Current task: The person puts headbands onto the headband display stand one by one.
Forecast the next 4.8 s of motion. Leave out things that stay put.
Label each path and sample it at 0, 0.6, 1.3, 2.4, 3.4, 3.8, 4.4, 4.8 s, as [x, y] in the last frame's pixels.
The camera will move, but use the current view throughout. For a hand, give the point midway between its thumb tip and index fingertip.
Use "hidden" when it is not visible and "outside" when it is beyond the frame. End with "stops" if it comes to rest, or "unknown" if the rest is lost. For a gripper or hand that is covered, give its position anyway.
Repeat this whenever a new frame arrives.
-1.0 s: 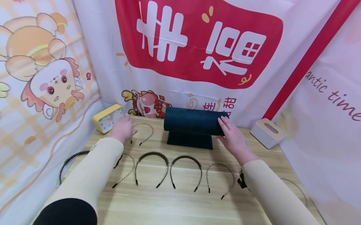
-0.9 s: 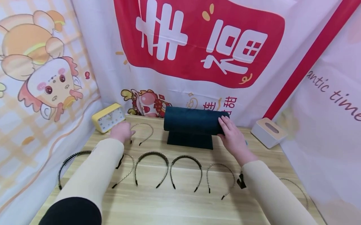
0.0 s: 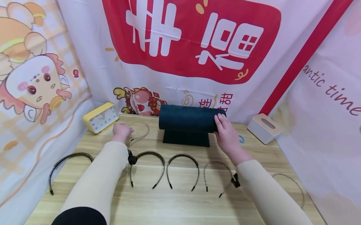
thin pale beaded headband: [135, 129] [129, 117] [140, 122] [142, 114] [164, 115] [168, 117] [169, 119] [176, 119]

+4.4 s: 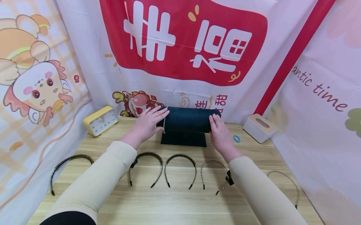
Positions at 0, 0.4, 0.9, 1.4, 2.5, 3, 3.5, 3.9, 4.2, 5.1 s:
thin pale beaded headband: [165, 119] [172, 119] [177, 119] [192, 120] stops
dark bronze beaded headband: [72, 171] [72, 171] [72, 171] [72, 171] [72, 171] [71, 173] [89, 153] [105, 136] [132, 120] [164, 115]
left hand: [164, 120] [172, 121] [177, 121] [191, 122] [81, 145] [59, 162] unknown

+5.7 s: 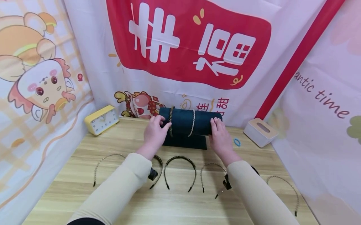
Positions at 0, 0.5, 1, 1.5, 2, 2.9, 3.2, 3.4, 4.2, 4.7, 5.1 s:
dark bronze beaded headband: [171, 121] [172, 121] [178, 122] [186, 123] stops
thin pale beaded headband: [110, 169] [110, 169] [110, 169] [110, 169] [112, 169] [113, 169] [104, 160] [99, 156] [135, 125] [154, 117] [160, 117]
left hand: [166, 121] [169, 124] [176, 124] [185, 125] [149, 125] [100, 158] [91, 144] [97, 140] [137, 119] [151, 108] [158, 108]

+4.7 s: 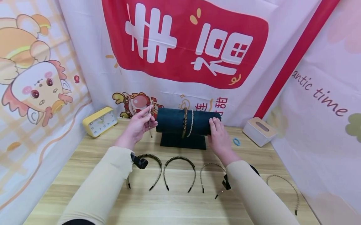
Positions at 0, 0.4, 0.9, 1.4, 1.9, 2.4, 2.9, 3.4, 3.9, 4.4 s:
thin pale beaded headband: [152, 118] [158, 118] [168, 119] [172, 119] [167, 122] [167, 122] [173, 121] [175, 122] [179, 122] [179, 123]
left hand: [149, 109] [156, 108] [167, 115] [167, 119] [160, 120] [166, 123] [172, 124] [174, 124] [175, 124] [141, 144]

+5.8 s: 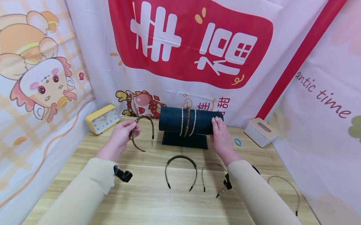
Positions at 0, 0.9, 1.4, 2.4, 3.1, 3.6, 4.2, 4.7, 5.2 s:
dark bronze beaded headband: [142, 133] [166, 115] [174, 117] [176, 121] [179, 121] stops
dark bronze beaded headband: [181, 173] [181, 173] [181, 173] [181, 173] [181, 173] [181, 173] [180, 173] [166, 169] [149, 155]
left hand: [135, 123] [163, 107] [172, 111] [175, 121] [179, 121] [164, 133] [169, 160] [159, 152] [142, 139]

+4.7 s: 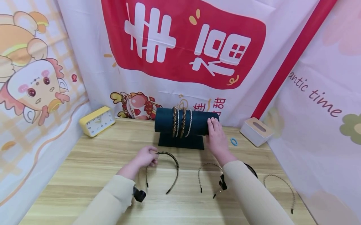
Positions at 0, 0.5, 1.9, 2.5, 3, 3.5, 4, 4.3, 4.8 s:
dark bronze beaded headband: [162, 171] [144, 157] [159, 121] [168, 122] stops
thin pale beaded headband: [213, 180] [213, 180] [213, 180] [213, 180] [213, 180] [213, 180] [213, 180] [213, 180] [196, 180]
left hand: [155, 153] [137, 141] [155, 114] [166, 117] [166, 116] [172, 136] [198, 168] [198, 165] [184, 163]

